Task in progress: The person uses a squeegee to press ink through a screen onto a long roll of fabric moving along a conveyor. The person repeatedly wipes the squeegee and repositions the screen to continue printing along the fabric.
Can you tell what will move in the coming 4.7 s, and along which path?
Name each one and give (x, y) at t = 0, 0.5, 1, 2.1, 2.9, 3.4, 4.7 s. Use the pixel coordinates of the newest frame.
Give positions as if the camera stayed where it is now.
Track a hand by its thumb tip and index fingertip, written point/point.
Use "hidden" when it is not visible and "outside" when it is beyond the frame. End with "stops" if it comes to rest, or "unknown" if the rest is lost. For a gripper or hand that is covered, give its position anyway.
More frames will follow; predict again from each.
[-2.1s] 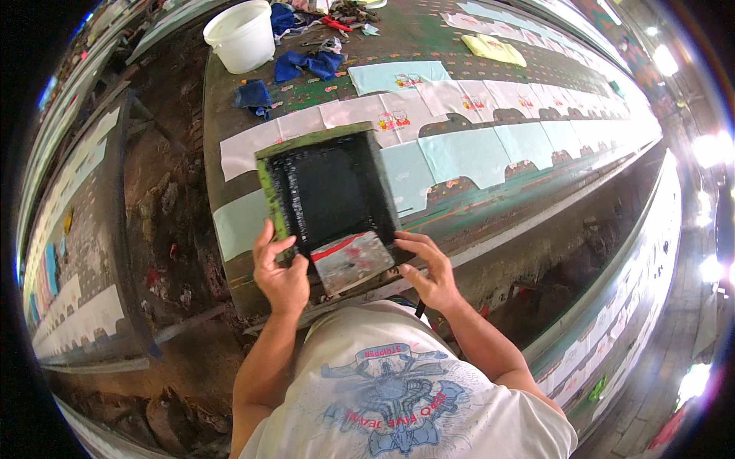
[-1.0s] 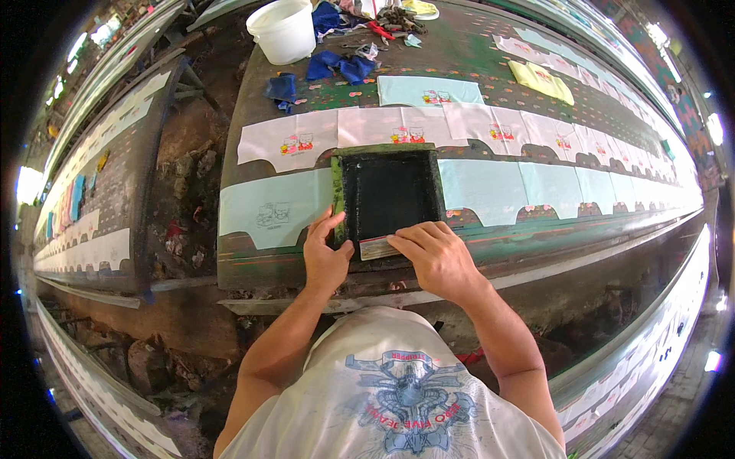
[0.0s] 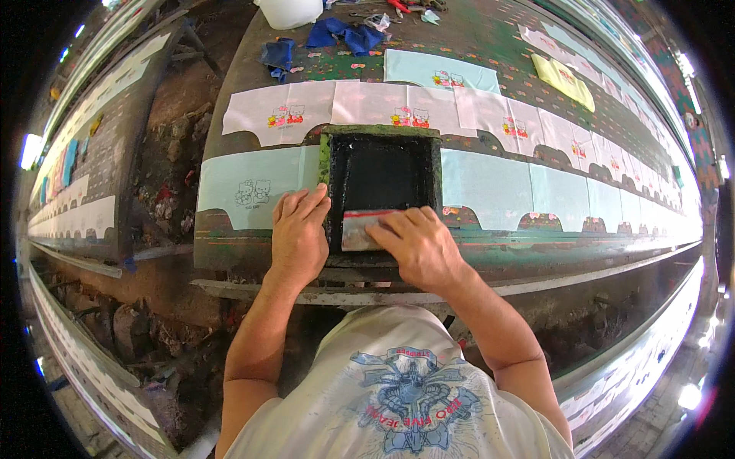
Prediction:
green-framed printing screen: (381, 197) (379, 202) (436, 193) (504, 202) (504, 202) (512, 204) (581, 209)
metal squeegee with red edge: (373, 229) (389, 250) (389, 250) (441, 243) (453, 213) (446, 254) (496, 238)
left hand: (316, 219)/(325, 199) (330, 231)/(329, 197) (372, 227)/(377, 217) (445, 229)/(448, 221) (447, 230)/(451, 214) (449, 230)/(449, 207) (531, 228)/(534, 220)
right hand: (391, 245)/(377, 227) (411, 272)/(418, 244) (468, 275)/(476, 246) (513, 269)/(507, 251) (517, 220)/(503, 204) (510, 279)/(516, 252) (575, 267)/(580, 250)

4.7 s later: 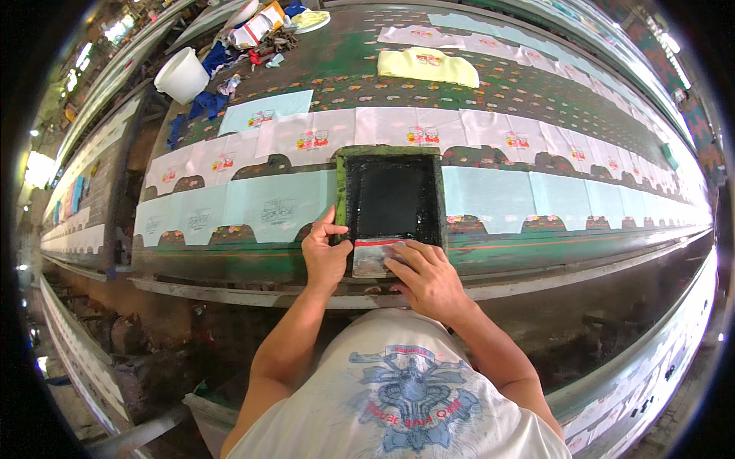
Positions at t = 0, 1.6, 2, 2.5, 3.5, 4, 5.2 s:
green-framed printing screen: (392, 208) (389, 223) (389, 223) (389, 223) (394, 210) (427, 203) (501, 207)
metal squeegee with red edge: (382, 257) (371, 259) (375, 251) (383, 251) (392, 257) (392, 257) (484, 247)
left hand: (347, 240)/(345, 231) (246, 354)/(218, 370) unknown
right hand: (402, 284)/(391, 261) (383, 286)/(379, 263) (379, 286)/(375, 271) (389, 291)/(386, 276) (436, 264)/(443, 241) (467, 265)/(472, 242) (521, 251)/(510, 239)

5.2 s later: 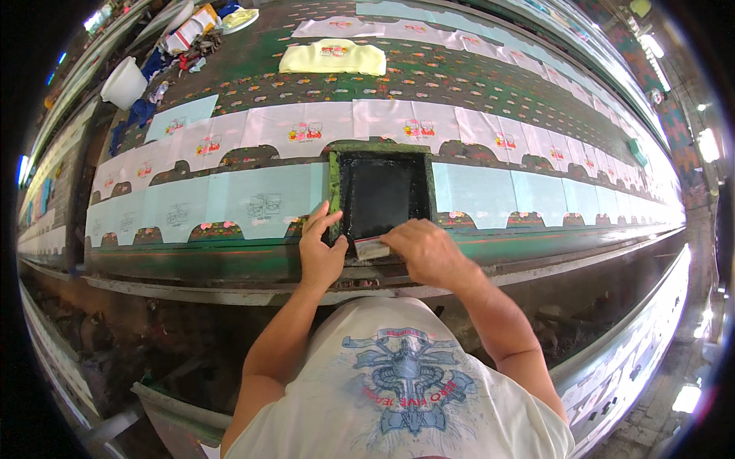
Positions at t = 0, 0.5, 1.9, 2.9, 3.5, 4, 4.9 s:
green-framed printing screen: (382, 203) (381, 207) (476, 203) (478, 204) (486, 203) (487, 210) (491, 205)
metal squeegee with red edge: (381, 246) (385, 174) (478, 249) (491, 229) (484, 209) (484, 247) (495, 245)
left hand: (340, 237)/(339, 218) (330, 236)/(338, 215) (432, 232)/(438, 221) (442, 234)/(446, 220) (452, 228)/(452, 209) (451, 226)/(455, 207) (459, 215)/(455, 199)
right hand: (403, 253)/(387, 239) (402, 181)/(382, 167) (506, 266)/(510, 244) (511, 230)/(500, 220) (502, 219)/(488, 205) (492, 269)/(491, 244) (508, 250)/(511, 240)

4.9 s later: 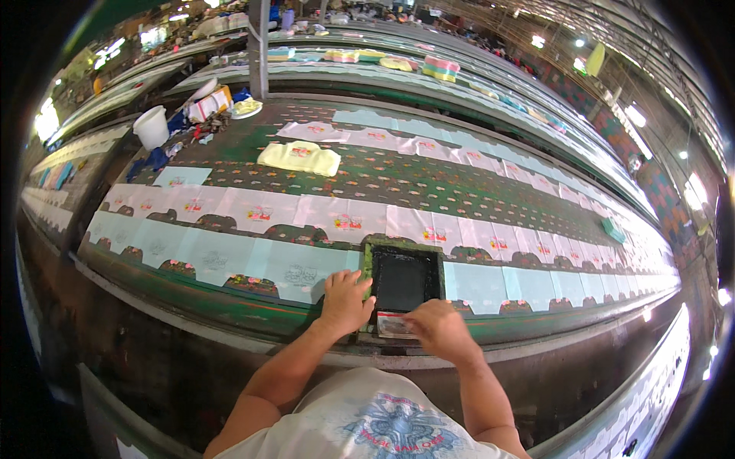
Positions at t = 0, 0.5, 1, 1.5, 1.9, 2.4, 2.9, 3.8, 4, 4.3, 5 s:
green-framed printing screen: (404, 289) (400, 290) (400, 290) (400, 290) (400, 290) (398, 291) (475, 296) stops
metal squeegee with red edge: (400, 325) (404, 326) (404, 326) (404, 326) (404, 326) (404, 326) (404, 326) (485, 323) (487, 307) (480, 266) (479, 329)
left hand: (370, 297)/(368, 282) (331, 245)/(326, 247) (319, 250)/(314, 253) (348, 280)/(350, 272) (361, 308)/(359, 287) (359, 308)/(364, 291) (443, 315)/(448, 306) (447, 317)/(448, 306) (452, 314)/(452, 294) (449, 309)/(452, 297) (447, 310)/(453, 294)
right hand: (410, 329)/(412, 318) (543, 220)/(547, 220) (523, 150)/(523, 144) (519, 203)/(518, 201) (464, 300)/(470, 293) (435, 333)/(442, 313) (506, 335)/(511, 315) (501, 328)/(490, 318) (504, 307)/(493, 301) (495, 273)/(486, 265) (492, 341)/(488, 322)

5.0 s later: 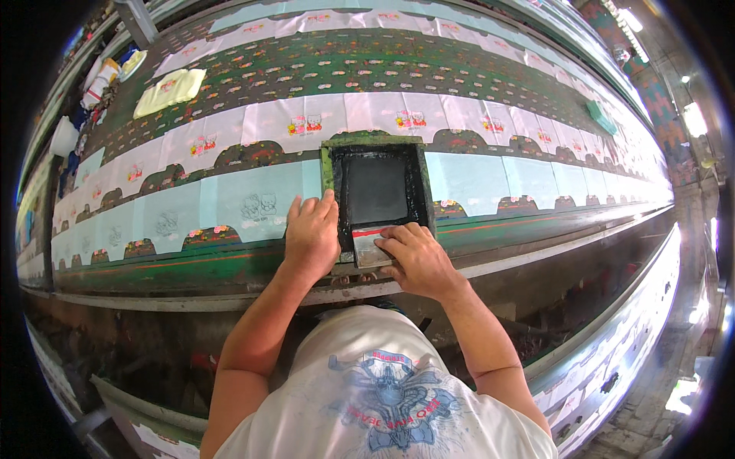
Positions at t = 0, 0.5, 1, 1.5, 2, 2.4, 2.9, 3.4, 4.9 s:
green-framed printing screen: (376, 201) (379, 193) (380, 193) (379, 194) (372, 200) (404, 190) (466, 193) (458, 192) (468, 191)
metal squeegee with red edge: (380, 247) (387, 236) (393, 232) (382, 241) (386, 248) (386, 248) (386, 248) (464, 230) (482, 233)
left hand: (327, 226)/(332, 203) (338, 222)/(339, 201) (342, 221)/(342, 201) (341, 224)/(333, 201) (321, 236)/(318, 205) (361, 228)/(362, 206) (430, 223)/(432, 209) (429, 222)/(430, 209) (432, 225)/(437, 202)
right hand: (394, 266)/(380, 241) (395, 263)/(390, 242) (397, 261)/(392, 240) (395, 278)/(387, 250) (426, 255)/(432, 229) (456, 252)/(458, 231) (512, 242)/(512, 225) (495, 241)/(486, 226) (502, 240)/(506, 219)

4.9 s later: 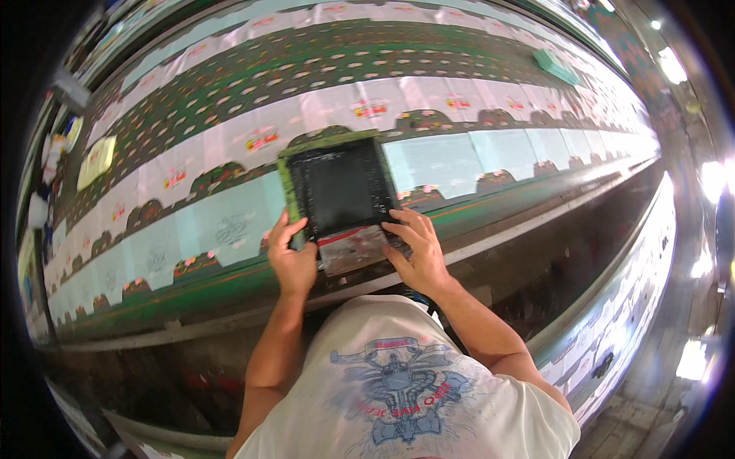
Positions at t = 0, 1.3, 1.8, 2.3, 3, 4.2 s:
green-framed printing screen: (341, 199) (440, 173) (451, 172) stops
metal squeegee with red edge: (353, 249) (458, 214) (445, 158) (452, 185) (470, 214) (471, 210)
left hand: (306, 244)/(304, 220) (409, 209)/(409, 193) (415, 202)/(414, 181) (409, 206)/(413, 184) (409, 204)/(416, 186) (416, 182)/(413, 185)
right hand: (384, 253)/(384, 227) (475, 223)/(466, 213) (464, 156)/(449, 151) (469, 190)/(454, 182) (498, 236)/(497, 222) (512, 215)/(511, 209)

